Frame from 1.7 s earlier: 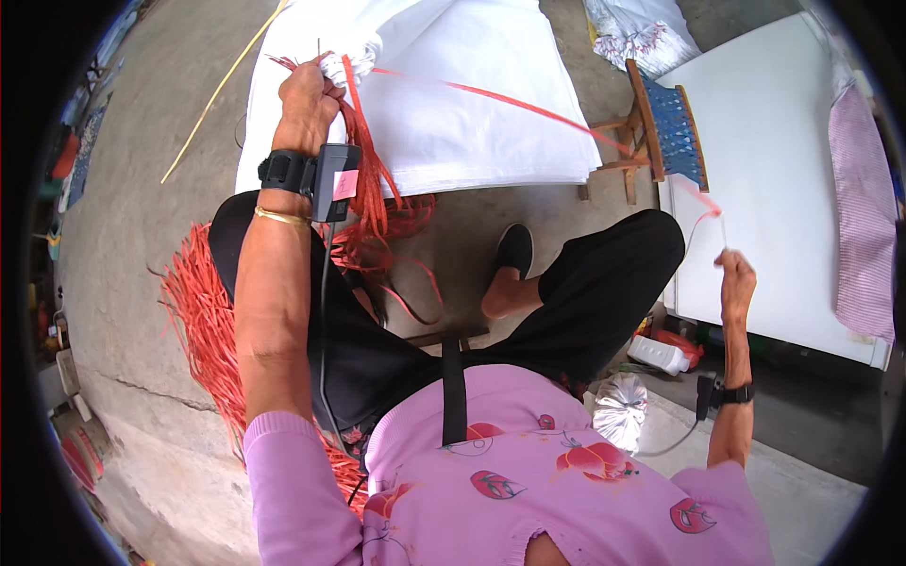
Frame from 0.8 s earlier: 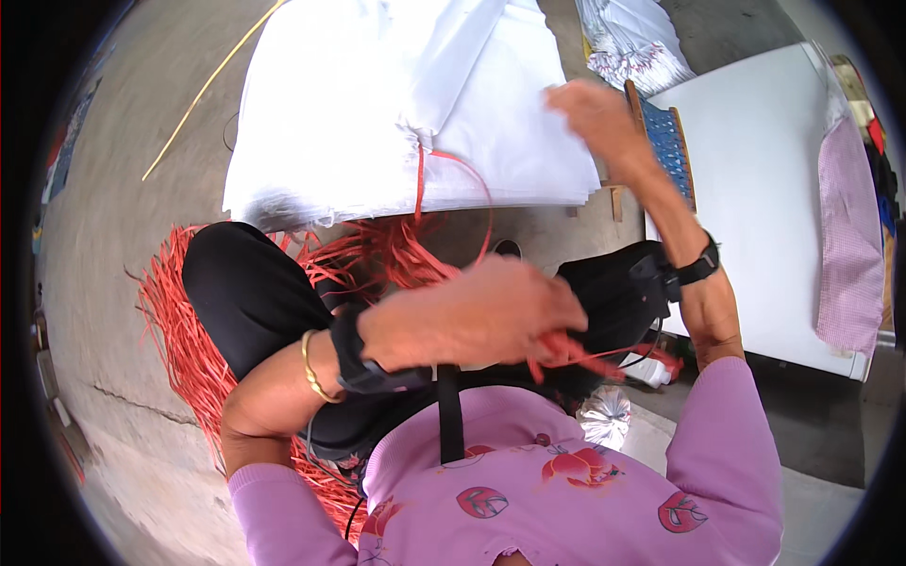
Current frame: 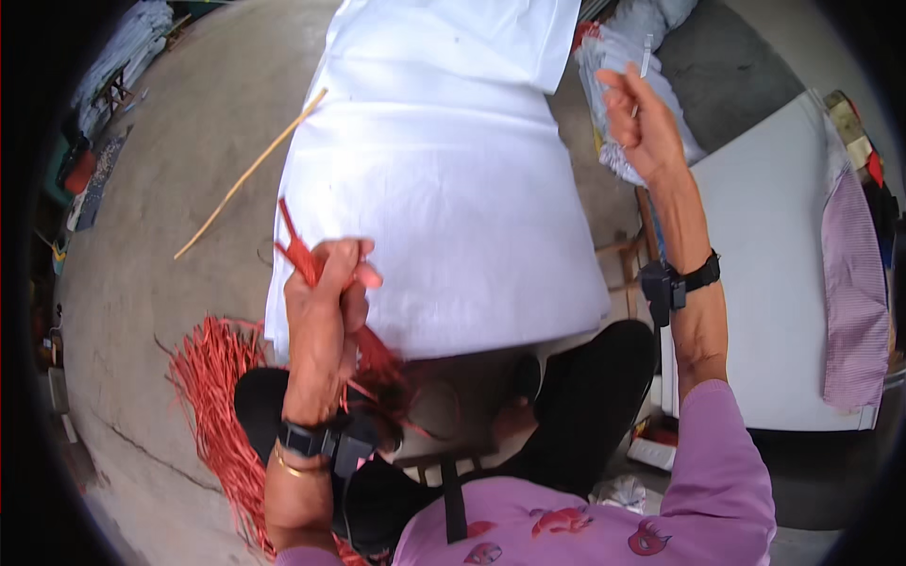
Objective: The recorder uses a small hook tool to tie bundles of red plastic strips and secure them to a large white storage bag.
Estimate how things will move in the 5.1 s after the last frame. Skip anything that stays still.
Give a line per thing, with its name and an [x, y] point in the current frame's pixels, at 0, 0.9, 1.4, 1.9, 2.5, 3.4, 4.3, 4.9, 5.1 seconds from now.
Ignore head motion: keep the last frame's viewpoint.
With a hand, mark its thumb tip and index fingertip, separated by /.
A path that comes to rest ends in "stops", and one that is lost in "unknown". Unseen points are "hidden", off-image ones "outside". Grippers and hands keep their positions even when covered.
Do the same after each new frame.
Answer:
long metal hook needle: [646, 59] [481, 270] [517, 250] [504, 244] [494, 259] [542, 261] [539, 286] [544, 279] [541, 279]
bundle of red plastic strips: [354, 325] [463, 358] [458, 344] [443, 345] [429, 345] [466, 354] [440, 353] [471, 357] [468, 358]
white woven bag: [436, 226] [436, 226] [436, 226] [436, 226] [436, 226] [436, 226] [456, 222] [451, 220] [450, 216]
single red plastic strip: hidden hidden hidden [487, 280] [463, 255] [478, 274] [519, 334] [525, 346] [525, 346]
left hand: [346, 240]/[365, 246] [454, 251]/[491, 289] [426, 235]/[490, 268] [483, 284]/[481, 284] [458, 266]/[455, 271] [479, 279]/[493, 287] [486, 298]/[478, 288] [526, 313]/[516, 303] [518, 308]/[508, 301]
right hand: [629, 74]/[607, 87] [482, 304]/[487, 306] [501, 288]/[499, 294] [504, 269]/[497, 290] [504, 269]/[514, 290] [527, 265]/[491, 274] [546, 291]/[564, 293] [549, 280]/[563, 278] [546, 281]/[562, 280]

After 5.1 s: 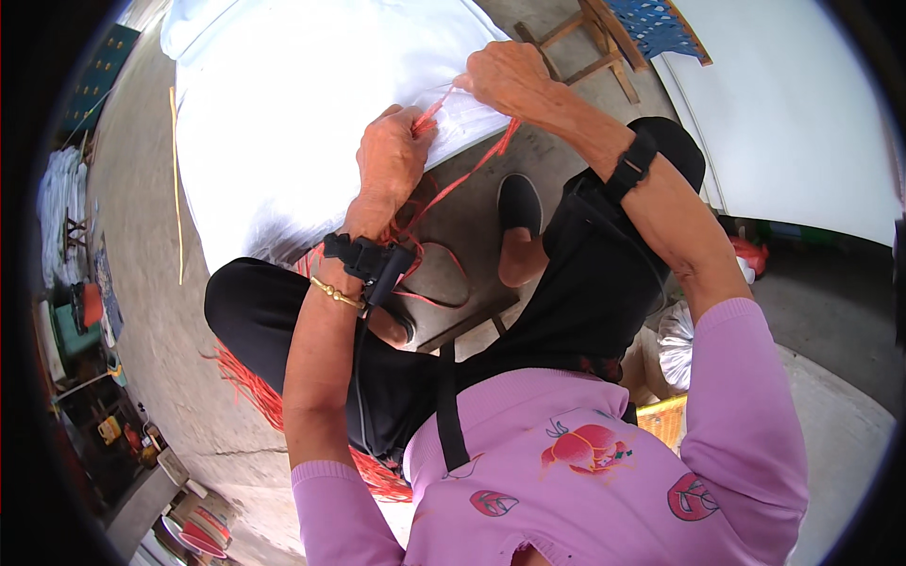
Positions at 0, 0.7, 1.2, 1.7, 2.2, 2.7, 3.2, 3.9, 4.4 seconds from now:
long metal hook needle: [454, 85] [466, 22] [383, 43] [351, 51] [347, 79] [356, 95] [332, 84] [293, 104] hidden
bundle of red plastic strips: [402, 209] [397, 202] [383, 181] [366, 193] [356, 210] [375, 224] [351, 236] [336, 249] [355, 239]
white woven bag: [333, 85] [325, 52] [334, 11] [292, 48] [306, 55] [304, 66] [287, 76] [280, 80] [272, 84]
single red plastic strip: [476, 167] [490, 124] [462, 142] [438, 150] [455, 154] [447, 153] [416, 148] [388, 165] [401, 166]
left hand: [432, 128]/[419, 128] [406, 88]/[395, 83] [335, 52]/[346, 67] [300, 102]/[298, 129] [377, 90]/[372, 81] [306, 132]/[302, 119] [276, 167]/[266, 154] [270, 165]/[226, 140] [291, 141]/[287, 132]
right hand: [457, 84]/[485, 75] [482, 37]/[499, 28] [423, 54]/[418, 34] [367, 67]/[378, 72] [366, 66]/[412, 81] [372, 81]/[420, 82] [349, 73]/[403, 80] [304, 105]/[361, 111] [308, 93]/[369, 116]

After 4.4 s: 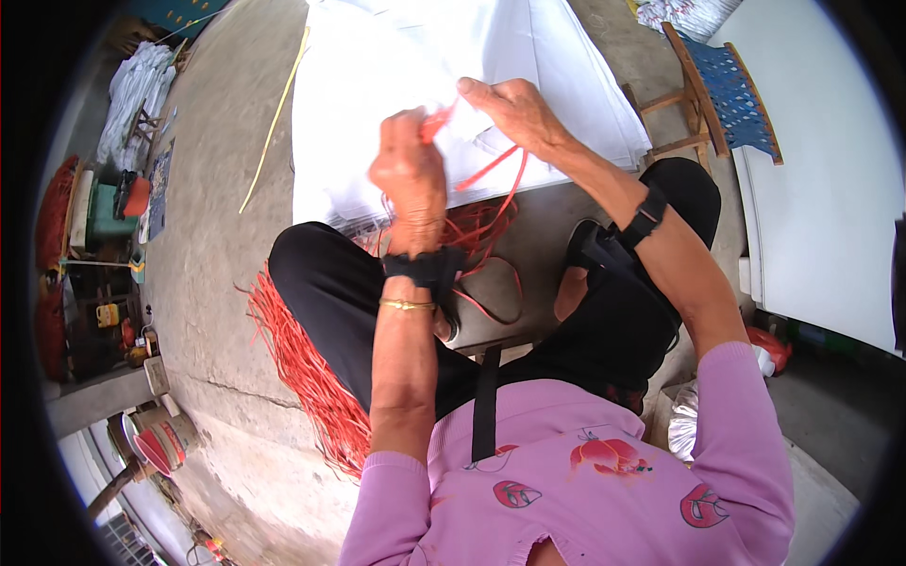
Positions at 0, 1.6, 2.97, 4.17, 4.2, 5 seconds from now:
bundle of red plastic strips: [456, 224] [388, 218] [440, 220] [450, 224] [450, 220] [413, 205]
white woven bag: [432, 64] [412, 47] [426, 62] [430, 55] [430, 54] [441, 43]
single red plastic strip: [515, 177] [468, 159] [497, 169] stops
left hand: [427, 120]/[429, 110] [422, 119]/[411, 103] [386, 140]/[383, 129] [414, 122]/[408, 115] [410, 121]/[407, 116] [433, 94]/[440, 69]
right hand: [460, 85]/[499, 125] [409, 84]/[442, 109] [423, 98]/[467, 104] [441, 89]/[474, 102] [443, 89]/[474, 102] [431, 75]/[454, 68]

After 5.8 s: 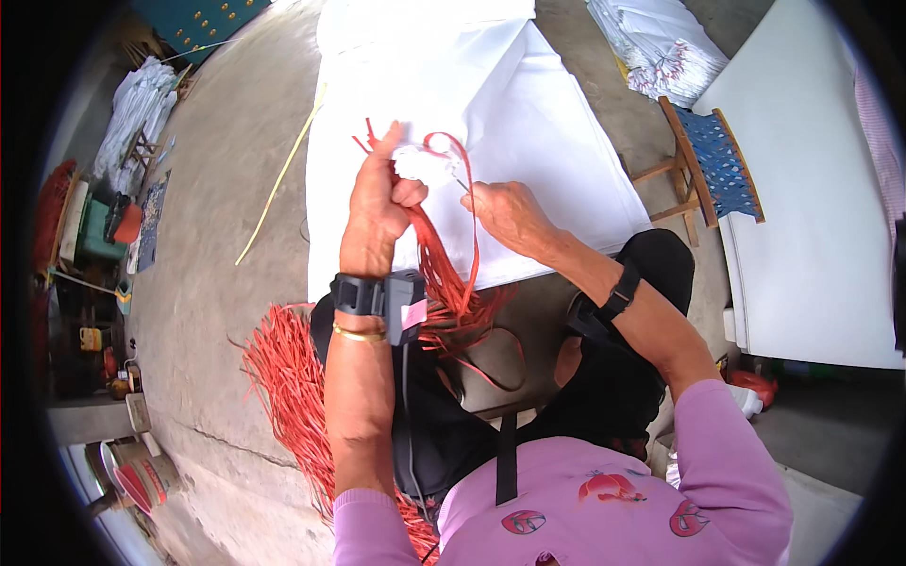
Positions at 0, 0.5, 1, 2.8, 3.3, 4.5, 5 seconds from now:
long metal hook needle: [464, 187] hidden hidden [507, 236] [497, 234] [525, 184] [519, 183]
bundle of red plastic strips: [432, 248] [458, 246] [461, 258] [440, 265] [456, 264] [451, 275] [450, 283]
white woven bag: [432, 85] [434, 84] [446, 96] hidden hidden hidden hidden
single red plastic strip: [467, 170] [461, 152] [444, 194] hidden hidden hidden hidden
left hand: [395, 122]/[406, 145] [410, 132]/[418, 127] [404, 148]/[413, 138] [402, 151]/[417, 149] [428, 148]/[445, 151] [478, 190]/[488, 200] [498, 212]/[503, 225]
right hand: [471, 195]/[483, 201] [460, 180]/[460, 199] [469, 189]/[476, 227] [470, 233]/[469, 241] [474, 261]/[473, 257] [525, 178]/[516, 210] [526, 189]/[519, 197]

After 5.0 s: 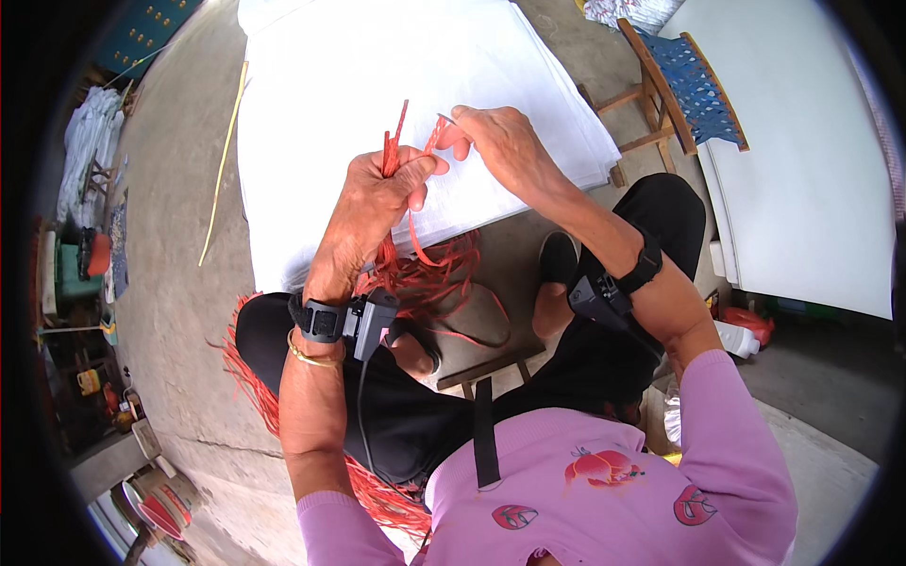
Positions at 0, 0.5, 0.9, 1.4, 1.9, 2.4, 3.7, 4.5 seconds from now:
long metal hook needle: [453, 122] [452, 122] [445, 120] [486, 147] [439, 130] [490, 150] [540, 154] [528, 137]
bundle of red plastic strips: [388, 248] [386, 250] [389, 250] [392, 252] [395, 254] [408, 255] [403, 250] [452, 257]
white woven bag: [418, 85] [418, 85] [418, 85] [418, 85] [418, 85] [418, 85] [418, 85] [429, 132]
single red plastic strip: [413, 226] [413, 229] [413, 228] [417, 227] [420, 230] [436, 225] [539, 249] [538, 225]
left hand: [430, 158]/[440, 172] [430, 157]/[438, 172] [428, 158]/[436, 172] [434, 153]/[434, 171] [433, 153]/[445, 172] [431, 142]/[439, 172] [436, 148]/[436, 156] [483, 196]/[477, 186]
right hand: [460, 127]/[457, 138] [456, 135]/[459, 134] [455, 141]/[460, 136] [446, 151]/[458, 156] [449, 151]/[458, 152] [446, 157]/[455, 152] [520, 146]/[541, 152] [542, 142]/[561, 146]

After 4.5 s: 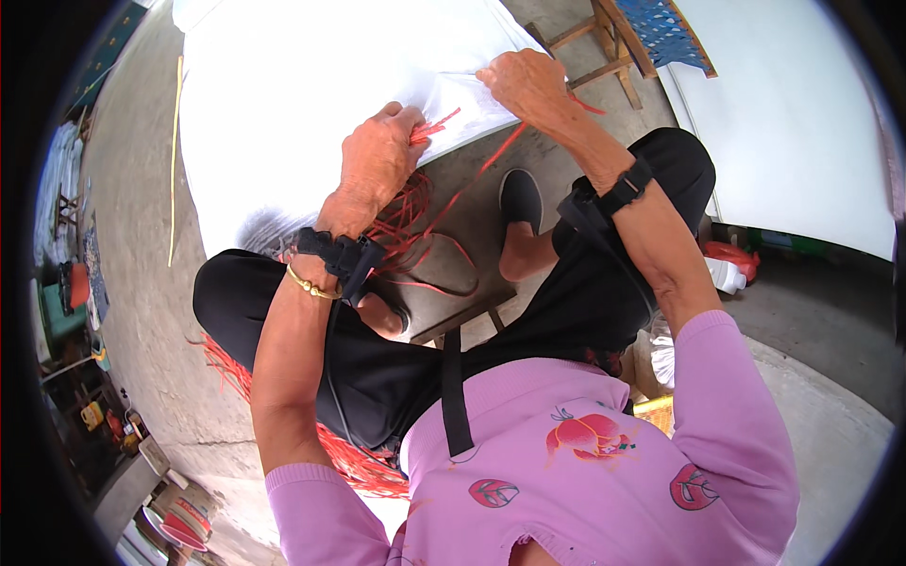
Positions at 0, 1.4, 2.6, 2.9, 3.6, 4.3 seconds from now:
long metal hook needle: [467, 74] [478, 15] [404, 54] [384, 68] [387, 89] [352, 111]
bundle of red plastic strips: [396, 205] [404, 188] [399, 184] [361, 224] [343, 230] [364, 222]
white woven bag: [347, 78] [332, 32] [342, 35] [339, 33] [335, 48] [318, 68]
single red plastic strip: [488, 163] [494, 136] [487, 140] [474, 155] [461, 146] [461, 153]
left hand: [421, 138]/[415, 128] [433, 75]/[427, 63] [347, 78]/[342, 101] [422, 75]/[414, 79] [355, 94]/[356, 85] [311, 125]/[307, 126]
right hand: [482, 76]/[505, 79] [497, 28]/[498, 16] [432, 51]/[476, 63] [410, 59]/[454, 80] [383, 93]/[434, 90] [366, 107]/[429, 92]

